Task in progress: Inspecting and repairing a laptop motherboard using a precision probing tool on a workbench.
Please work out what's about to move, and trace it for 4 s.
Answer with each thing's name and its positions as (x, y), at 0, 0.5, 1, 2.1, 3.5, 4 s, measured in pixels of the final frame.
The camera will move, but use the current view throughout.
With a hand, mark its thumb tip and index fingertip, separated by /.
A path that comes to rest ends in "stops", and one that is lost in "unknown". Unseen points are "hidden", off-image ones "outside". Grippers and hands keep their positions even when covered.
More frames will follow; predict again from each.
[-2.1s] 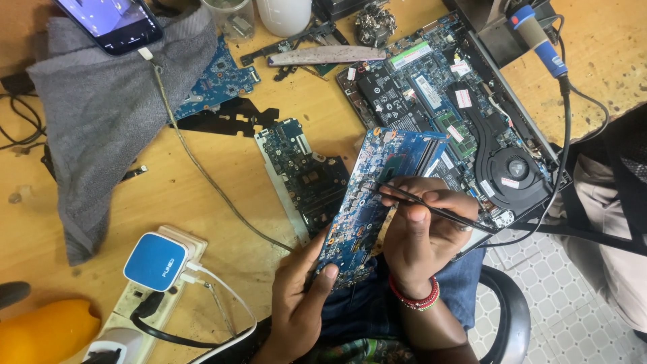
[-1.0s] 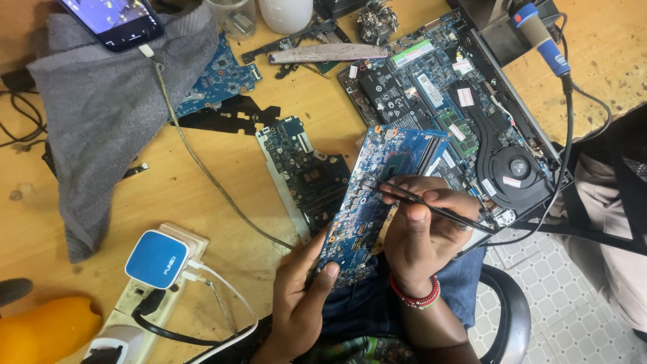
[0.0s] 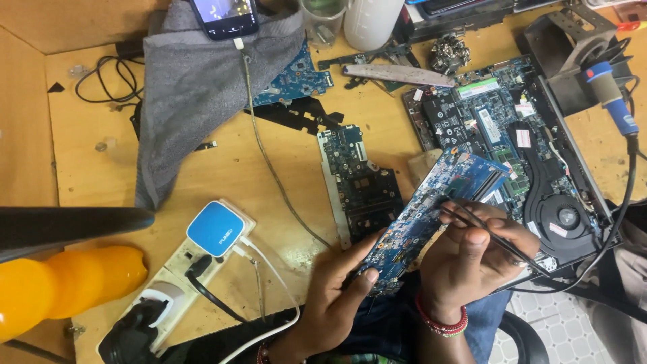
blue laptop motherboard: (430, 210) (428, 211) (402, 195) (377, 197) stops
black tweezers: (495, 237) (494, 244) (435, 260) (379, 274) stops
left hand: (376, 268)/(389, 227) (376, 270)/(378, 229) (381, 276)/(352, 217) (376, 279)/(360, 224) (373, 278)/(354, 225) (371, 276)/(354, 224)
right hand: (479, 235)/(492, 228) (487, 253)/(495, 242) (417, 264)/(421, 245) (369, 280)/(365, 264) (366, 275)/(362, 265) (366, 274)/(361, 264)

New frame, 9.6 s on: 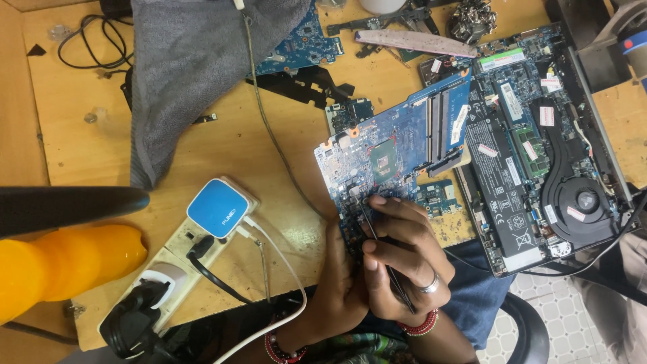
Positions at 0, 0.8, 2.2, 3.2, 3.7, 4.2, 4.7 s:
blue laptop motherboard: (384, 177) (384, 177) (381, 175) (408, 182) stops
black tweezers: (386, 256) (386, 257) (387, 261) (426, 241) (431, 238) stops
left hand: (378, 259)/(361, 203) (377, 259)/(359, 204) (374, 257)/(353, 199) (380, 249)/(381, 203) (379, 247)/(379, 200) stops
right hand: (371, 256)/(368, 248) (373, 258)/(368, 250) (371, 256)/(367, 251) (407, 244)/(424, 233) (417, 238)/(423, 230) (412, 234)/(419, 228) (414, 232)/(421, 226)

